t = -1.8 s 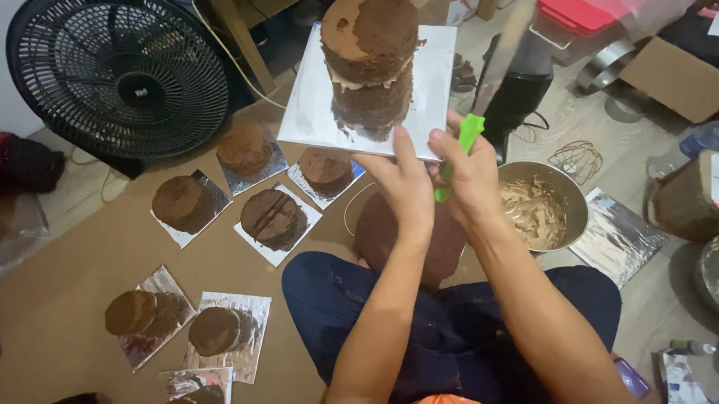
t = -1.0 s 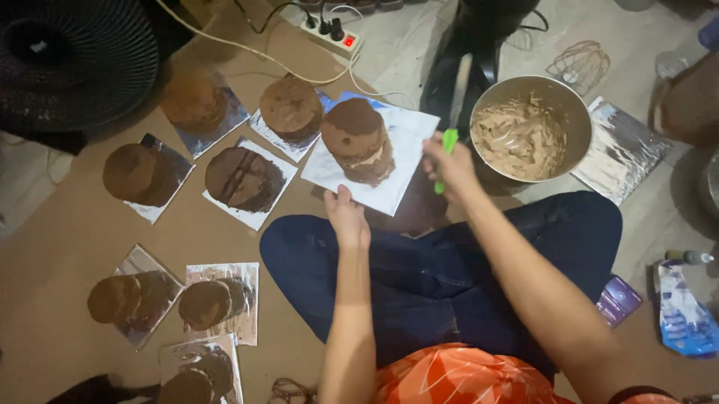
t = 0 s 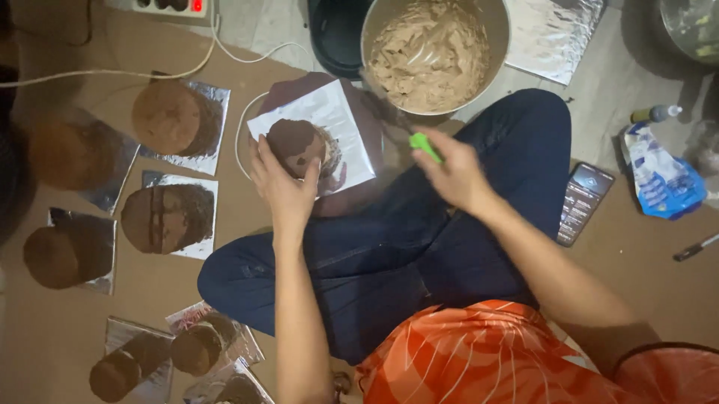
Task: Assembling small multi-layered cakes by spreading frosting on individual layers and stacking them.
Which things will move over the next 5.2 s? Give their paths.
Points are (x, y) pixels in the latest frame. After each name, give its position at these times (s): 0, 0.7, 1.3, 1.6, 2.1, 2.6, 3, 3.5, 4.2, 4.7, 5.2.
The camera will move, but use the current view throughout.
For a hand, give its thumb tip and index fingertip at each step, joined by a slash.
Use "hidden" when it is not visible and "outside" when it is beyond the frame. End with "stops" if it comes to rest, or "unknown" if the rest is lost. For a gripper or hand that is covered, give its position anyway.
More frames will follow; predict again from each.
green-handled icing spatula: (411, 136) (444, 44) (440, 64) (457, 58) (381, 148) (371, 158) (368, 166) (374, 144) (366, 139) (363, 161) (365, 152)
left hand: (317, 161)/(261, 135) (327, 150)/(278, 110) (322, 149)/(287, 108) (316, 149)/(288, 112) (317, 144)/(287, 107) stops
right hand: (417, 155)/(415, 131) (463, 56)/(461, 57) (454, 59)/(446, 53) (473, 62)/(466, 50) (398, 158)/(384, 146) (382, 163)/(379, 157) (384, 162)/(371, 166) (384, 155)/(377, 139) (375, 147)/(368, 140) (366, 168)/(364, 161) (369, 162)/(368, 153)

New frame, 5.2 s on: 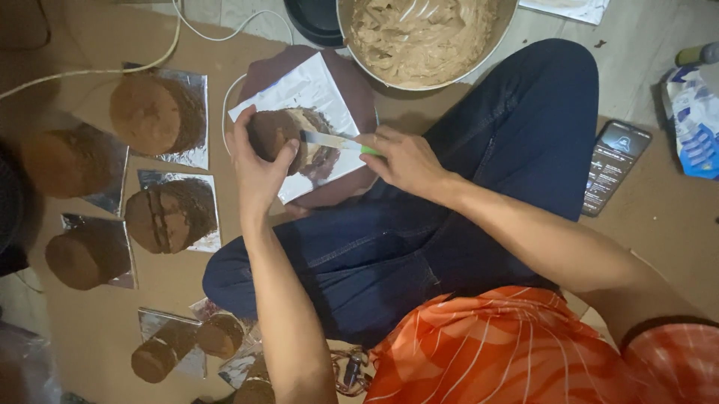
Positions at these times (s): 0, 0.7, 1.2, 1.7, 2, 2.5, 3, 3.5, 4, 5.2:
layered chocolate cake on square foil board: (289, 137) (286, 135) (287, 132) (288, 137) (288, 140) (294, 122) (294, 122) (294, 122) (300, 123) (142, 182)
green-handled icing spatula: (355, 146) (360, 148) (388, 155) (399, 154) (398, 157) (521, 46) (528, 80) (506, 135) (378, 128) (272, 181)
left hand: (296, 146)/(255, 106) (296, 144)/(253, 105) (299, 139)/(249, 107) (296, 146)/(251, 125) (299, 146)/(252, 128) (236, 156)/(223, 147) (244, 151)/(229, 151) (256, 158)/(245, 159) (283, 166)/(278, 164) (158, 237)/(165, 207)
right hand: (360, 157)/(359, 145) (372, 158)/(365, 144) (399, 167)/(394, 152) (409, 166)/(404, 150) (409, 171)/(403, 154) (531, 76)/(542, 44) (551, 88)/(536, 82) (506, 156)/(505, 140) (376, 143)/(381, 124) (271, 226)/(265, 188)

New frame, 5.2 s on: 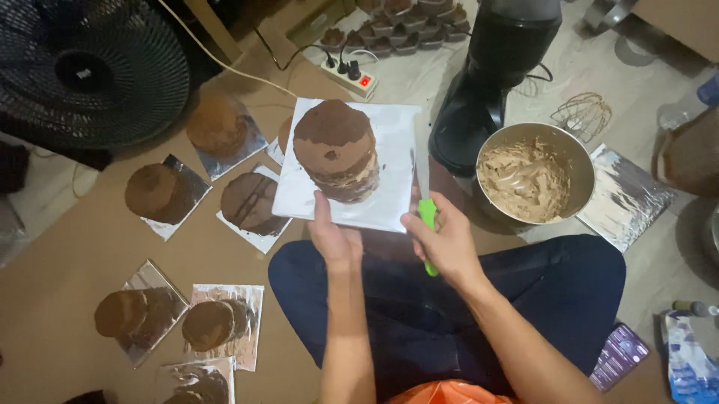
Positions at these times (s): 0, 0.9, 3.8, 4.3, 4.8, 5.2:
layered chocolate cake on square foil board: (339, 155) (337, 133) (384, 82) (379, 173) (384, 188) (398, 182)
green-handled icing spatula: (425, 196) (484, 169) hidden (609, 162) (594, 192) (578, 198)
left hand: (314, 191)/(317, 178) (279, 160)/(299, 146) (340, 145)/(348, 134) (374, 213)/(375, 195) (381, 225)/(359, 219) (401, 232)/(388, 220)
right hand: (406, 221)/(411, 200) (505, 205)/(483, 162) unknown

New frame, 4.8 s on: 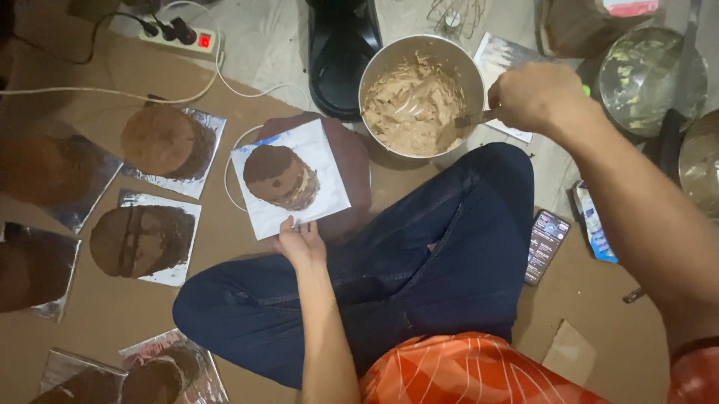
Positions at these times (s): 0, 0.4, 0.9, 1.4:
layered chocolate cake on square foil board: (283, 178) (285, 175) (285, 175) (270, 188)
green-handled icing spatula: (489, 116) (474, 129) (432, 112) (426, 130)
left hand: (294, 221)/(272, 220) (308, 230)/(294, 217) (238, 228)/(225, 215) (257, 227)/(239, 218)
right hand: (512, 110)/(501, 107) (487, 128)/(486, 121) (436, 112)/(441, 114) (439, 138)/(435, 122)

